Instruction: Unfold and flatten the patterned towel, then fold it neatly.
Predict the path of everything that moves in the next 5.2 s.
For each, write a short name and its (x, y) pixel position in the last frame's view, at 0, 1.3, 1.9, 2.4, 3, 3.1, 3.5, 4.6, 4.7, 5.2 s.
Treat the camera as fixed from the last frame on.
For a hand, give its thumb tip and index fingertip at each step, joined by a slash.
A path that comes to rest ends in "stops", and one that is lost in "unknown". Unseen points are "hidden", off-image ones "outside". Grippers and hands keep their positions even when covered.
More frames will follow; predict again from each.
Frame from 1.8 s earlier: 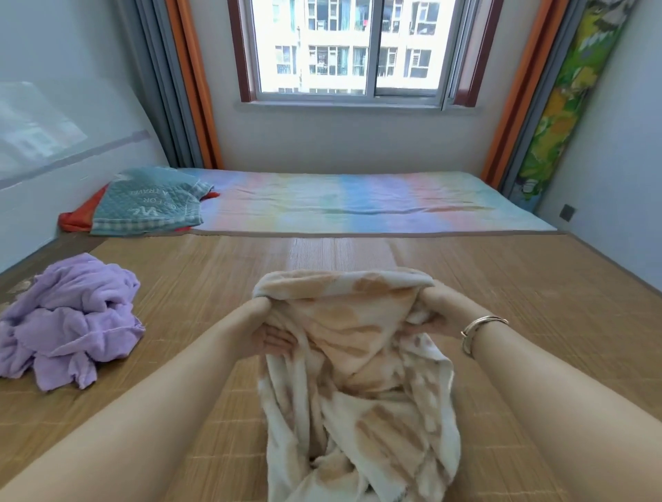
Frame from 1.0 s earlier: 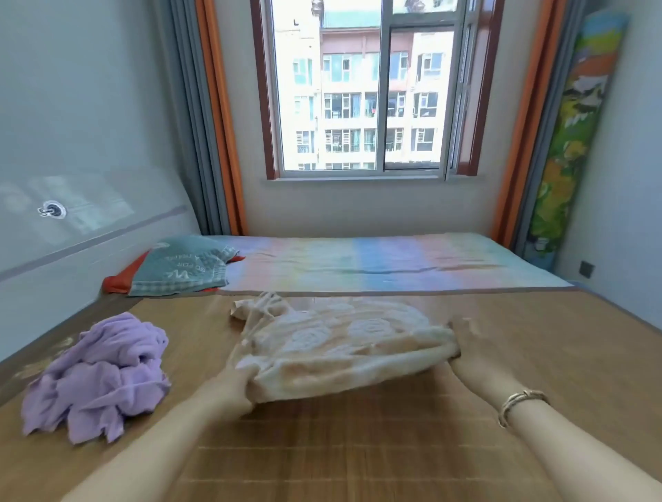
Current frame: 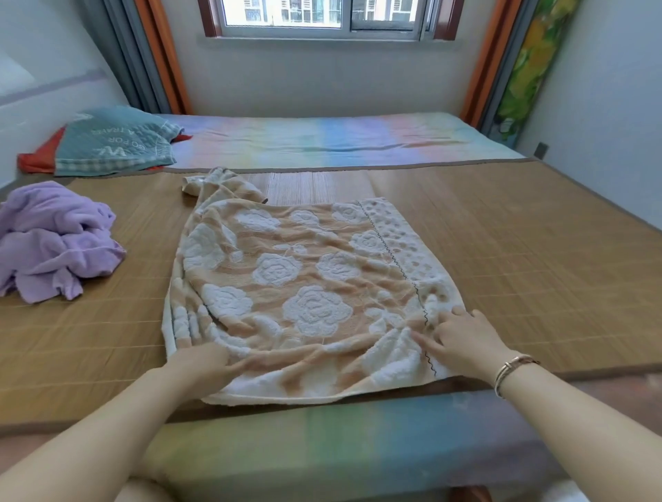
beige and white floral towel: (308, 292) (397, 240) (492, 229) (442, 233) (423, 241) (402, 242) (377, 235) (374, 240) (374, 241) (360, 252)
left hand: (265, 356)/(218, 383) (502, 250)/(484, 229) (600, 247)/(579, 225) (509, 246)/(494, 226) (257, 297)/(254, 282) (238, 297)/(236, 282) (260, 295)/(249, 271) (248, 264)/(243, 261) (239, 265)/(230, 258) (195, 301)/(213, 279)
right hand: (413, 333)/(446, 356) (522, 280)/(524, 257) (630, 279)/(627, 256) (613, 277)/(594, 251) (326, 274)/(316, 266) (311, 274)/(300, 272) (309, 257)/(296, 246) (285, 269)/(290, 270) (287, 269)/(292, 270) (258, 298)/(245, 298)

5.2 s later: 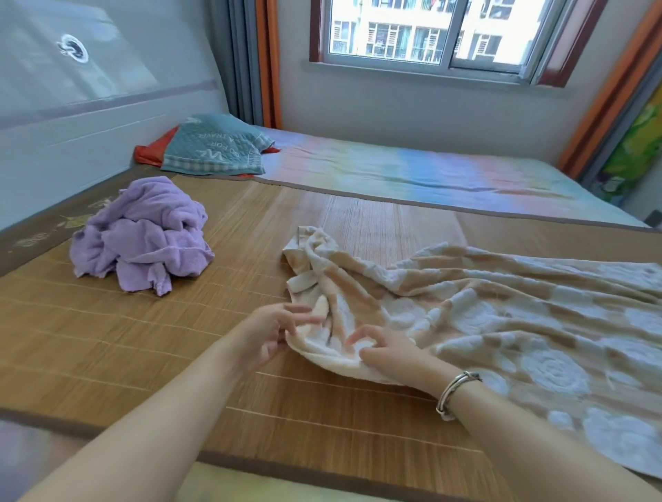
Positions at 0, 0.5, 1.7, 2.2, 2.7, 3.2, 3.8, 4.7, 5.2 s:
beige and white floral towel: (502, 326) (469, 323) (412, 313) (378, 325) (396, 346) (394, 334) (372, 330) (413, 329) (406, 313)
left hand: (295, 337)/(314, 314) (278, 337)/(277, 328) (149, 270)/(145, 278) (182, 346)/(182, 331) (206, 370)/(198, 329) (194, 349)/(184, 334) (247, 271)/(247, 258) (290, 298)/(265, 311) (288, 307)/(295, 304)
right hand: (361, 348)/(344, 343) (338, 318)/(328, 316) (344, 300)/(337, 286) (331, 362)/(337, 357) (354, 405)/(343, 415) (355, 375)/(356, 386) (331, 262)/(338, 258) (325, 310)/(345, 318) (343, 278)/(337, 286)

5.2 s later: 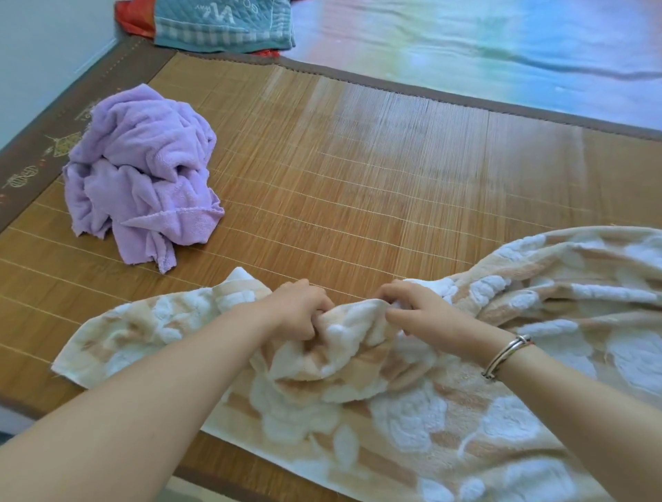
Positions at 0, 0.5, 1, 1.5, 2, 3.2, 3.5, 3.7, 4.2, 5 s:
beige and white floral towel: (465, 383) (444, 336) (383, 251) (367, 232) (321, 220) (332, 230) (365, 233) (378, 232) (434, 245) (570, 284)
crumpled purple towel: (143, 174) (143, 174) (143, 174) (115, 167) (69, 155) (69, 155) (69, 155) (69, 155) hidden hidden
left hand: (307, 320)/(315, 324) (251, 199)/(268, 205) (260, 141)/(237, 94) (197, 188)/(189, 167) (176, 177)/(175, 155) (226, 159)/(240, 129) (305, 149)/(317, 132) (332, 140)/(335, 125) (436, 163)/(448, 146) (630, 212)/(620, 207)
right hand: (382, 312)/(372, 316) (412, 240)/(417, 250) (368, 157)/(383, 125) (270, 191)/(260, 167) (237, 155)/(241, 149) (311, 137)/(320, 130) (400, 147)/(410, 149) (414, 146)/(416, 151) (549, 183)/(548, 182) outside

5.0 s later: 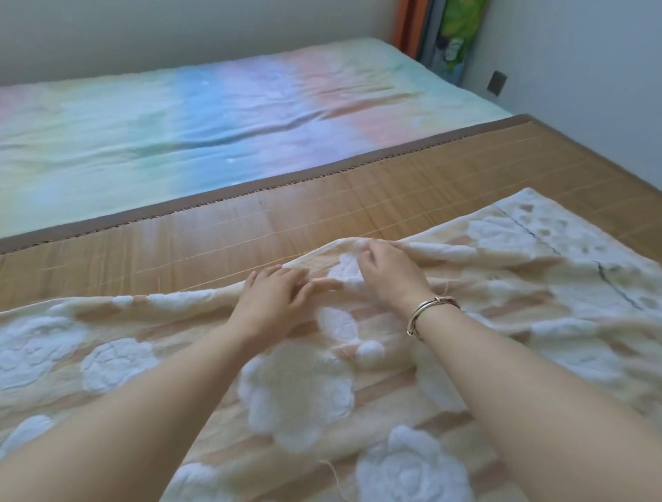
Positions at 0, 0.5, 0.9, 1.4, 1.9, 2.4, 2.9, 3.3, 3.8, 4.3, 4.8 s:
beige and white floral towel: (321, 388) (469, 345) (495, 340) (485, 420) (485, 420) (519, 459) (517, 341) (549, 351) (422, 485) outside outside
left hand: (312, 279)/(311, 269) (494, 242)/(482, 235) (515, 231)/(496, 208) (576, 346)/(555, 302) outside/(634, 490) outside outside outside outside unknown
right hand: (368, 252)/(366, 264) (559, 255)/(554, 235) (589, 257)/(583, 227) (646, 336)/(636, 294) outside outside outside outside unknown

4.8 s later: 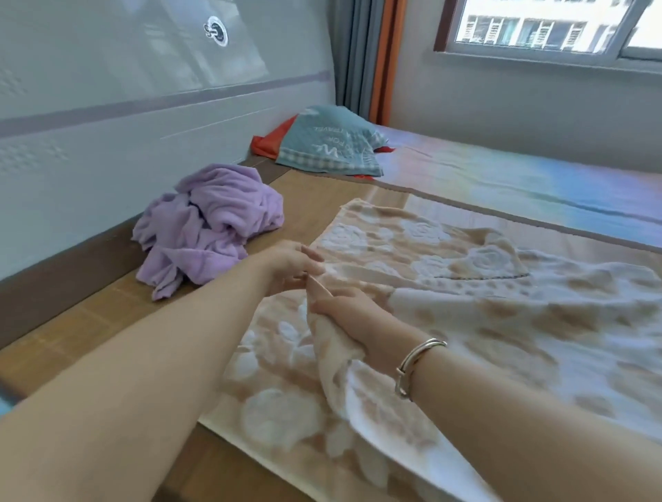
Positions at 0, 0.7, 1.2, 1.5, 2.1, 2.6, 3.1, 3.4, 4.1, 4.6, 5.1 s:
beige and white floral towel: (465, 331) (428, 327) (436, 340) (451, 347) (475, 359) (446, 359) (452, 363) (457, 363) (453, 363) (449, 362) (640, 467)
left hand: (322, 275)/(325, 263) (261, 304)/(260, 302) (237, 377)/(230, 373) (226, 343)/(221, 349) (248, 385)/(248, 347) (484, 497)/(459, 433) outside/(442, 427) outside/(456, 440) outside/(552, 449) outside/(575, 412) outside
right hand: (311, 302)/(304, 310) (244, 358)/(244, 337) (310, 437)/(315, 399) (368, 438)/(379, 425) (403, 482)/(395, 481) outside outside outside outside outside outside

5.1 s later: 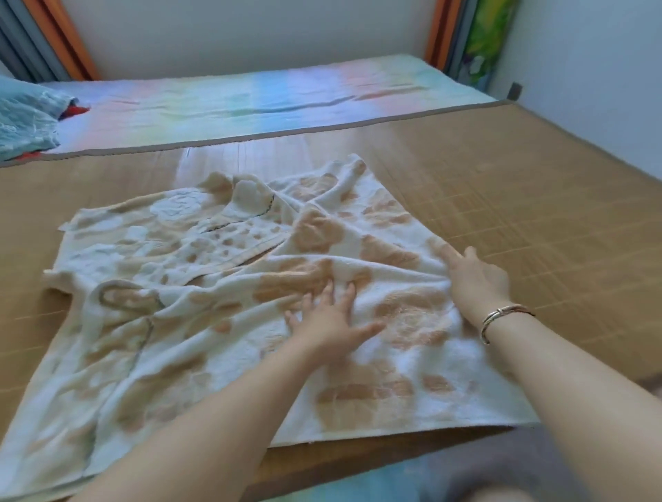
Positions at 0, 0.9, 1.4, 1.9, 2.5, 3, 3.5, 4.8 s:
beige and white floral towel: (274, 300) (263, 285) (224, 307) (225, 328) (257, 299) (189, 219) (182, 237) (186, 267)
left hand: (383, 322)/(351, 281) (97, 365)/(58, 367) (59, 442)/(37, 444) (14, 441)/outside (243, 271)/(238, 260) (129, 170)/(141, 174) (94, 251)/(95, 256) (22, 330)/(14, 342)
right hand: (467, 269)/(437, 236) (156, 301)/(154, 297) (123, 396)/(117, 386) (139, 353)/(135, 343) (275, 239)/(277, 234) (113, 142)/(99, 145) (89, 209)/(97, 226) (81, 292)/(89, 280)

